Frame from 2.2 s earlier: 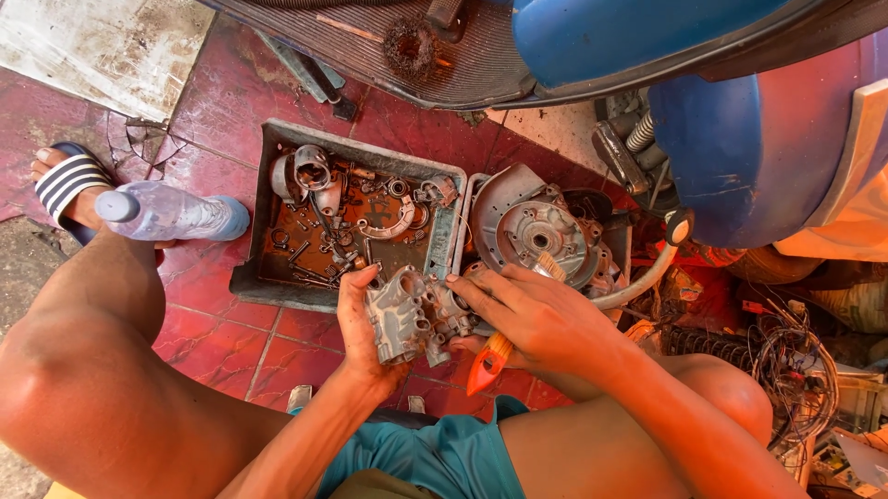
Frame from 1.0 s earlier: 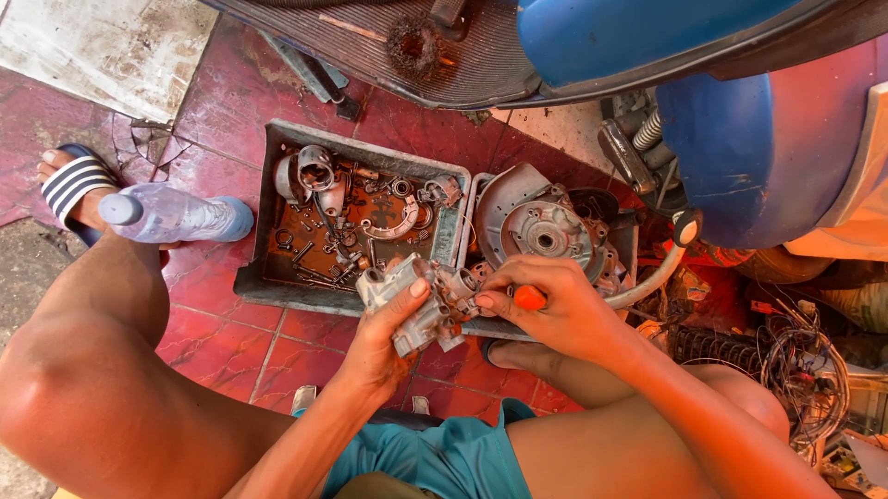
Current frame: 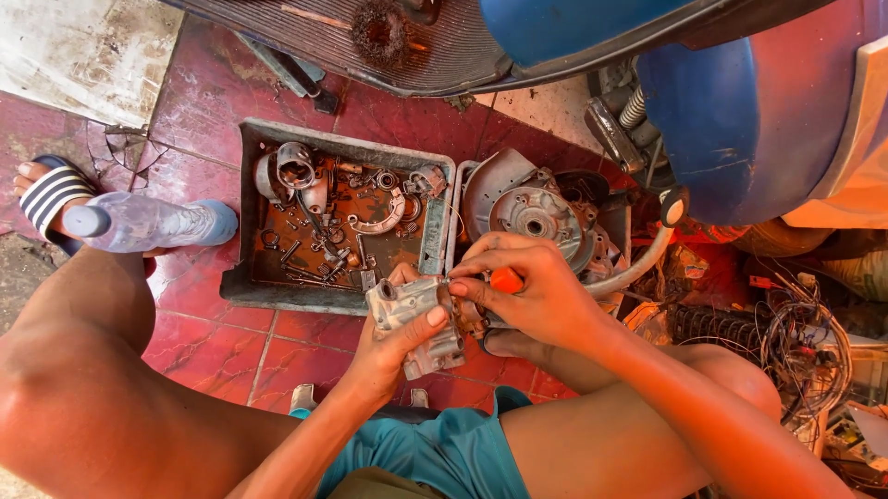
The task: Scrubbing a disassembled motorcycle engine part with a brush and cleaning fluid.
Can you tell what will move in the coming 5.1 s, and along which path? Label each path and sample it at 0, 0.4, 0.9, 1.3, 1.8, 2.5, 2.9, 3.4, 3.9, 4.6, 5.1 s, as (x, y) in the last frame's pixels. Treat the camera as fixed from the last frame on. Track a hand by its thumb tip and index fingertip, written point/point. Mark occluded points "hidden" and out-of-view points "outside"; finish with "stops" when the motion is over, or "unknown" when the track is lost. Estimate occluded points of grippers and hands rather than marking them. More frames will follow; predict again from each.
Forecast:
gray metal carburetor body: (420, 323) (423, 327) (408, 290) (404, 284) (399, 282) (388, 277) (390, 284) (385, 271) (386, 276) (413, 277) (398, 273)
yellow paintbrush with orange tip: (502, 281) (501, 296) (552, 287) (497, 301) (488, 295) (482, 288) (492, 281) (513, 355) (578, 330) (471, 293) (456, 299)
left hand: (442, 315)/(428, 297) (444, 320)/(427, 304) (360, 253)/(417, 261) (365, 261)/(406, 249) (362, 260)/(398, 251) (351, 262)/(391, 246) (346, 261)/(398, 249) (326, 248)/(369, 240) (324, 239)/(359, 235) (364, 243)/(399, 244) (372, 239)/(397, 250)
right hand: (459, 280)/(457, 282) (458, 290)/(455, 293) (555, 263)/(500, 255) (470, 273)/(445, 263) (456, 267)/(433, 264) (445, 264)/(422, 267) (472, 256)/(449, 256) (484, 340)/(446, 325) (558, 299)/(486, 262) (448, 299)/(449, 238) (428, 311)/(408, 255)

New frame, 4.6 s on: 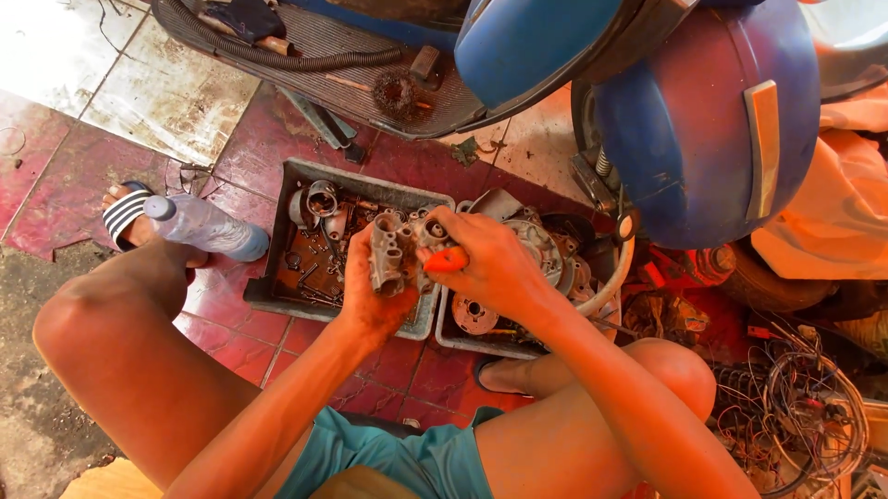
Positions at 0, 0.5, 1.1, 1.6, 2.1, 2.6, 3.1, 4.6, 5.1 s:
gray metal carburetor body: (402, 248) (394, 255) (375, 266) (399, 283) (422, 293) (429, 291) (408, 290) (390, 269) (386, 267)
yellow paintbrush with orange tip: (447, 259) (439, 275) (479, 233) (482, 227) (468, 247) (456, 262) (421, 289) (394, 332) (398, 335)
left hand: (366, 220)/(395, 226) (375, 225)/(396, 244) (336, 242)/(372, 241) (384, 264)/(404, 254) (427, 243)/(405, 251) (403, 258)/(419, 267) (389, 242)/(410, 266) (357, 245)/(387, 249) (351, 244)/(377, 249)
right hand: (428, 264)/(431, 213) (416, 287)/(401, 233) (483, 211)/(451, 217) (456, 210)/(444, 219) (447, 225)/(433, 239) (436, 234)/(424, 242) (394, 268)/(389, 275) (378, 332)/(376, 312) (377, 324)/(375, 305)

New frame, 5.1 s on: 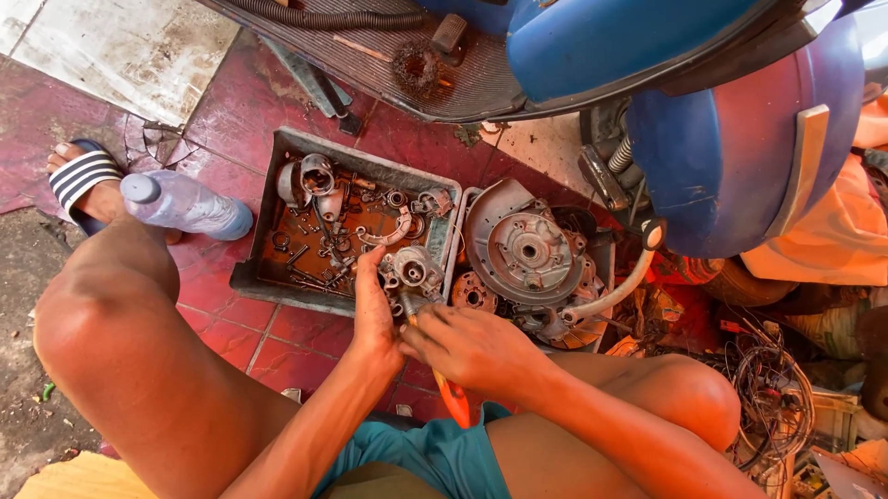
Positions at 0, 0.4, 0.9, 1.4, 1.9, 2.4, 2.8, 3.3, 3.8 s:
gray metal carburetor body: (411, 276) (408, 267) (398, 260) (395, 265) (401, 271) (399, 276) (405, 283) (428, 311) (449, 318)
yellow paintbrush with orange tip: (434, 359) (433, 351) (439, 346) (482, 345) (478, 343) (495, 338) (529, 297) (547, 282) (557, 274)
left hand: (376, 251)/(399, 253) (371, 247)/(402, 245) (367, 249)/(398, 250) (362, 252)/(394, 249) (370, 253)/(394, 265) (370, 248)/(395, 264) (383, 251)/(405, 269) (417, 269)/(434, 286) (446, 288)/(440, 299)
right hand: (411, 346)/(409, 325) (414, 348)/(408, 323) (419, 336)/(418, 317) (457, 337)/(444, 314) (463, 344)/(441, 335) (477, 349)/(452, 333) (525, 283)/(497, 289) (540, 249)/(504, 271) (543, 244)/(512, 266)

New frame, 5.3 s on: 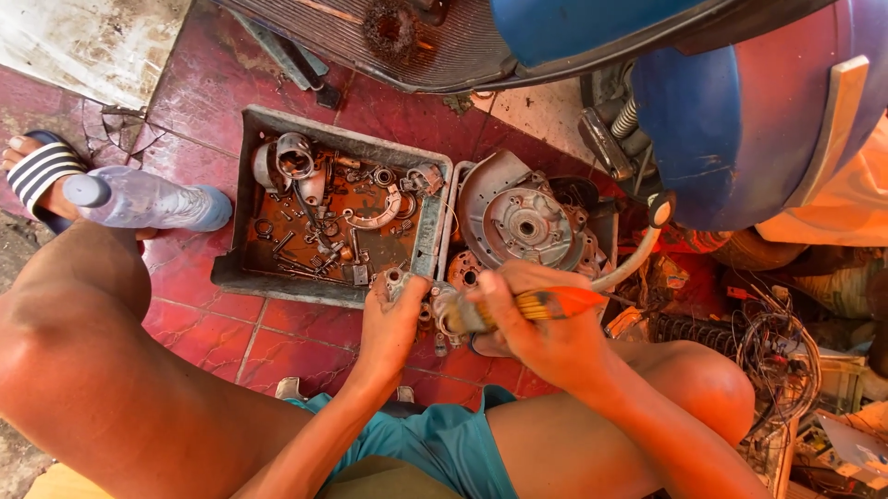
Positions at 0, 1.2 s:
gray metal carburetor body: (436, 308) (446, 328)
yellow paintbrush with orange tip: (516, 308) (554, 260)
left hand: (438, 274)/(391, 271) (439, 336)/(455, 295)
right hand: (491, 281)/(480, 308) (550, 225)/(516, 251)

